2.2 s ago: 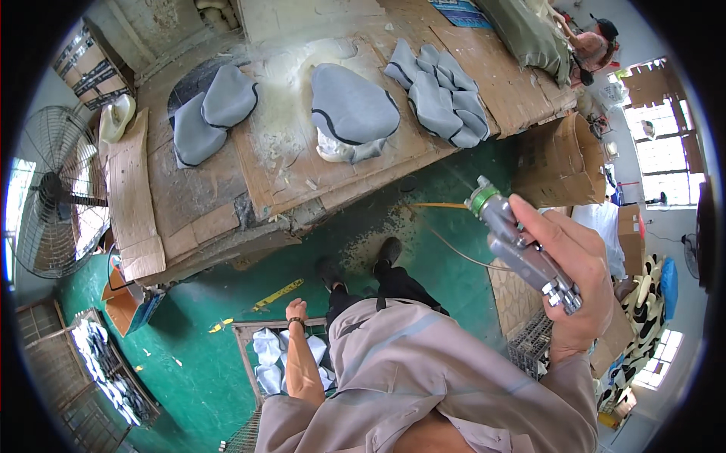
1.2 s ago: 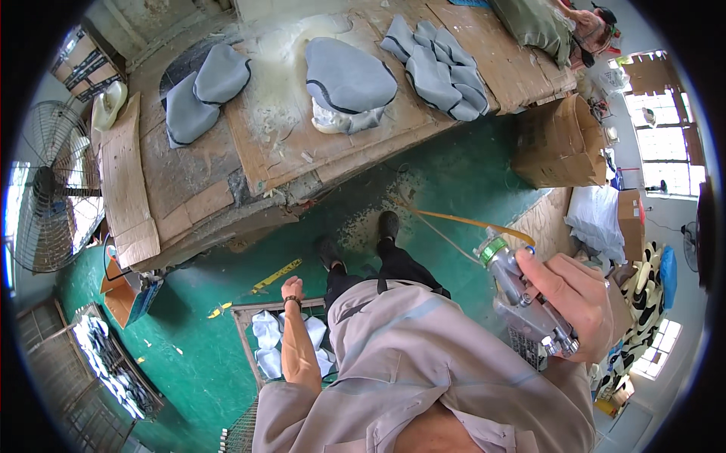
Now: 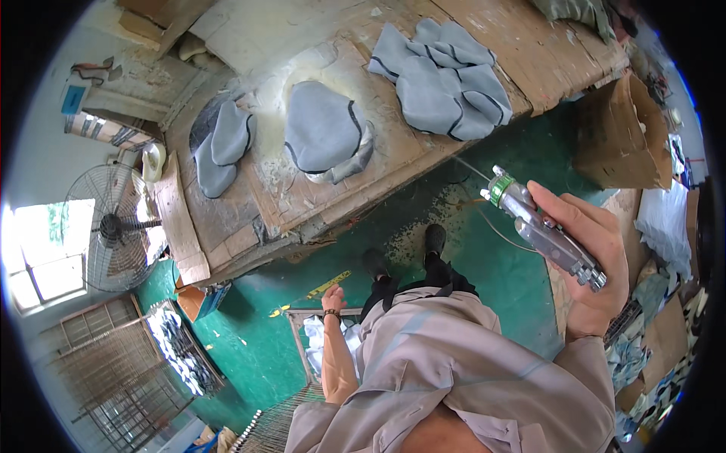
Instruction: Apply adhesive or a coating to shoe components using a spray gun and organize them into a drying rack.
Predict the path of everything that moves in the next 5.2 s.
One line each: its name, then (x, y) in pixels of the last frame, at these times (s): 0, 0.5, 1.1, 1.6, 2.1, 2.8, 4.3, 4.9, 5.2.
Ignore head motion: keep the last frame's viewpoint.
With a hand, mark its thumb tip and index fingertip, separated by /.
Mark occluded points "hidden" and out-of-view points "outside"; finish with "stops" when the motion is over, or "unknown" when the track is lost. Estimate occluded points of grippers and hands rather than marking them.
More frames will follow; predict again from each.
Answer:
metal spray gun with green collar: (544, 230) (496, 236) (490, 333) (565, 289) (551, 269) (349, 266) (494, 297) (354, 358) (319, 353)
gray fabric cover with black trim: (321, 127) (321, 127) (321, 127) (323, 125) (318, 122) (173, 162) (185, 190) stops
left hand: (341, 288)/(338, 284) (357, 312)/(354, 303) (305, 231)/(299, 224) (311, 160)/(302, 152) (294, 147)/(286, 141) (153, 171)/(147, 168) (346, 298)/(344, 294) (330, 300)/(331, 294) (323, 294)/(324, 290)
right hand: (554, 280)/(539, 184) (502, 268)/(493, 185) (493, 348)/(483, 270) (557, 319)/(568, 243) (557, 291)/(550, 239) (359, 285)/(334, 231) (497, 305)/(494, 234) (365, 373)/(343, 315) (344, 379)/(297, 315)

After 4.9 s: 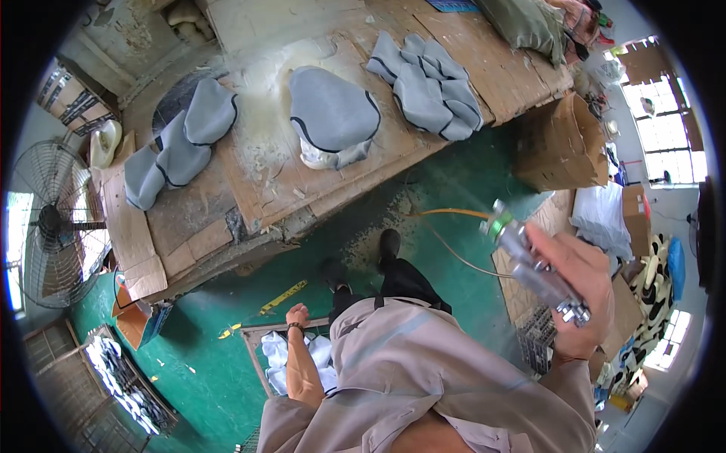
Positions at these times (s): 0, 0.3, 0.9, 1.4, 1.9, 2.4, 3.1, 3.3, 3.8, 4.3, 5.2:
metal spray gun with green collar: (535, 265) (517, 268) (432, 361) (407, 422) (496, 368) (568, 267) (582, 174) (578, 196) (582, 179) (593, 201) (599, 199)
left hand: (303, 308)/(303, 301) (294, 302)/(294, 298) (309, 317)/(308, 311) (305, 314)/(305, 310) (306, 314)/(305, 308) (315, 306)/(318, 300) (323, 296)/(319, 293) (326, 303)/(327, 299) (318, 208)/(305, 194) (321, 167)/(303, 144) (318, 135)/(315, 124)
right hand: (535, 285)/(535, 219) (532, 291)/(520, 218) (450, 362)/(425, 313) (425, 413)/(393, 397) (503, 371)/(501, 335) (568, 285)/(570, 241) (592, 203)/(573, 149) (579, 207)/(569, 156) (591, 204)/(575, 149) (599, 212)/(588, 161) (594, 220)/(597, 175)

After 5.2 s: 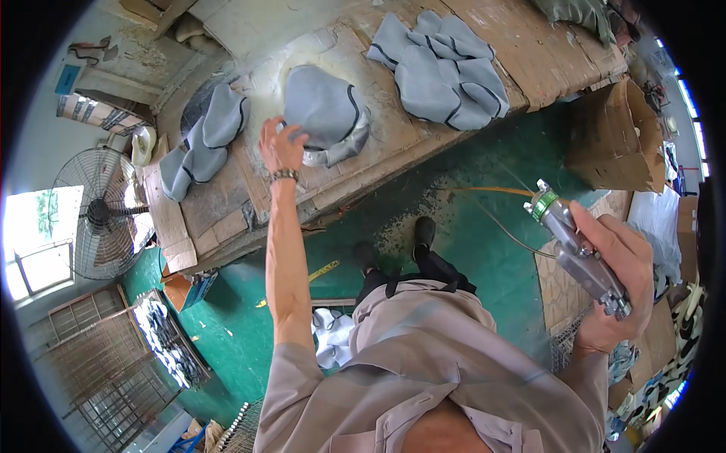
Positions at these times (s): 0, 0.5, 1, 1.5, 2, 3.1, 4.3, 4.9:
metal spray gun with green collar: (580, 249) (546, 285) (496, 341) (472, 327) (441, 324) (289, 333) (389, 406) (464, 379)
gray fabric cover with black trim: (320, 106) (320, 107) (314, 108) (203, 144) (240, 190) stops
left hand: (302, 137)/(298, 127) (299, 127)/(294, 119) (283, 118)/(279, 112) (195, 178)/(188, 170) (236, 224)/(222, 211) (323, 289)/(324, 284) (290, 206)/(285, 197) (309, 120)/(306, 113)
right hand: (567, 281)/(580, 208) (533, 308)/(550, 243) (502, 352)/(496, 297) (482, 344)/(470, 283) (449, 353)/(448, 266) (312, 359)/(260, 283) (404, 414)/(380, 379) (472, 386)/(469, 342)

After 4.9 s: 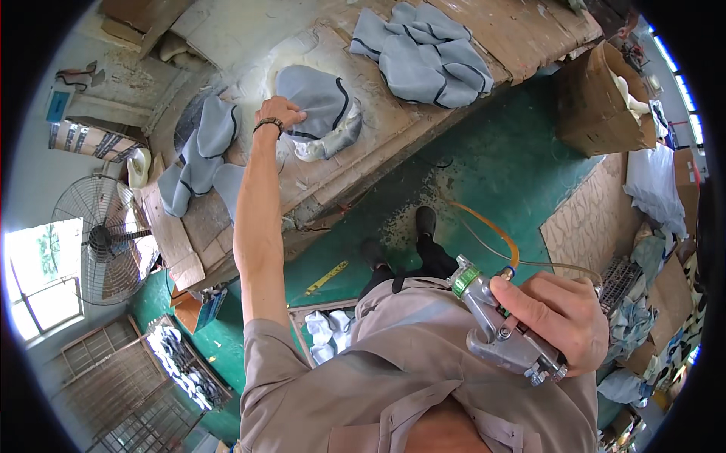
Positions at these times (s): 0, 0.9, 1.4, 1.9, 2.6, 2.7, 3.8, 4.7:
metal spray gun with green collar: (503, 325) (574, 176) (540, 179) (538, 199) (571, 226) (573, 224) (494, 209) (409, 219)
gray fabric cover with black trim: (312, 102) (313, 103) (309, 103) (309, 103) (309, 103) (309, 103) (220, 139) (213, 221)
left hand: (302, 116)/(298, 110) (304, 136)/(296, 125) (301, 201)/(295, 187) (349, 290)/(349, 288) (294, 155)/(285, 143) (295, 149)/(286, 136) (195, 170)/(189, 165) (224, 256)/(215, 245)
right hand: (511, 337)/(502, 277) (577, 209)/(564, 139) (548, 201)/(516, 120) (545, 207)/(521, 135) (575, 231)/(567, 153) (581, 238)/(566, 161) (505, 227)/(477, 166) (426, 245)/(383, 173)

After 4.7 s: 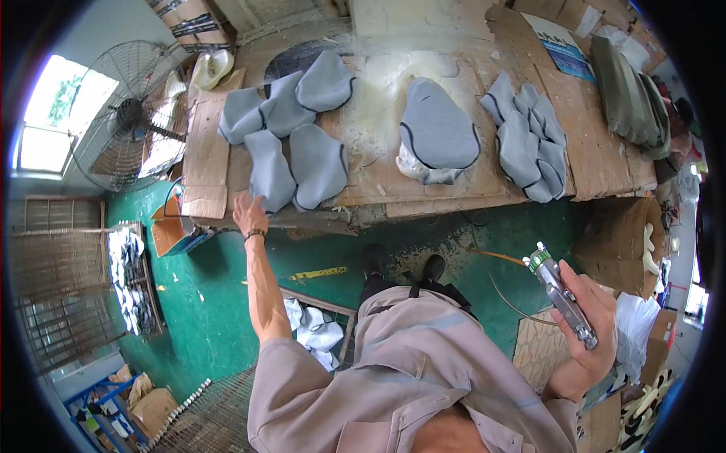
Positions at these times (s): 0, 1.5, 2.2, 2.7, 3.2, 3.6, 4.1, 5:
metal spray gun with green collar: (563, 297) (572, 300) (441, 403) (499, 399) (590, 341) (626, 293) (621, 281) (622, 276)
left hand: (259, 210)/(257, 194) (338, 286)/(342, 274) (336, 305)/(336, 298) (326, 289)/(333, 281) (351, 298)/(356, 291) (359, 302)/(359, 290) (375, 296)/(375, 289) (381, 189)/(378, 173)
right hand: (559, 315)/(567, 263) (569, 325)/(583, 265) (454, 409)/(454, 374) (498, 408)/(515, 372) (586, 359)/(595, 318) (628, 324)/(622, 275) (616, 301)/(623, 248) (617, 287)/(629, 245)

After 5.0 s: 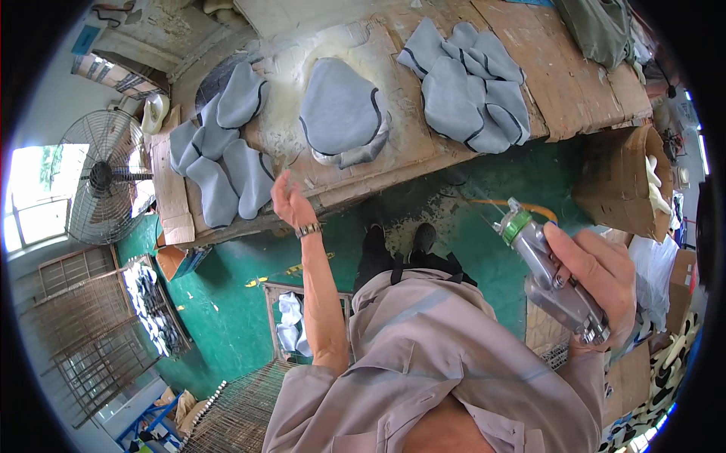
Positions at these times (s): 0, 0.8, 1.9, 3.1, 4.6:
metal spray gun with green collar: (551, 274) (563, 288) (443, 280) hidden hidden
gray fabric cover with black trim: (339, 108) (341, 105) (238, 214) (264, 336) (334, 359)
left hand: (297, 187)/(288, 173) (313, 132)/(310, 124) (210, 230)/(202, 223) (265, 359)/(268, 361) (339, 366)/(337, 368)
right hand: (548, 288)/(558, 223) (564, 309)/(564, 250) (442, 298)/(437, 258) (281, 168)/(294, 167) (277, 274)/(281, 263)

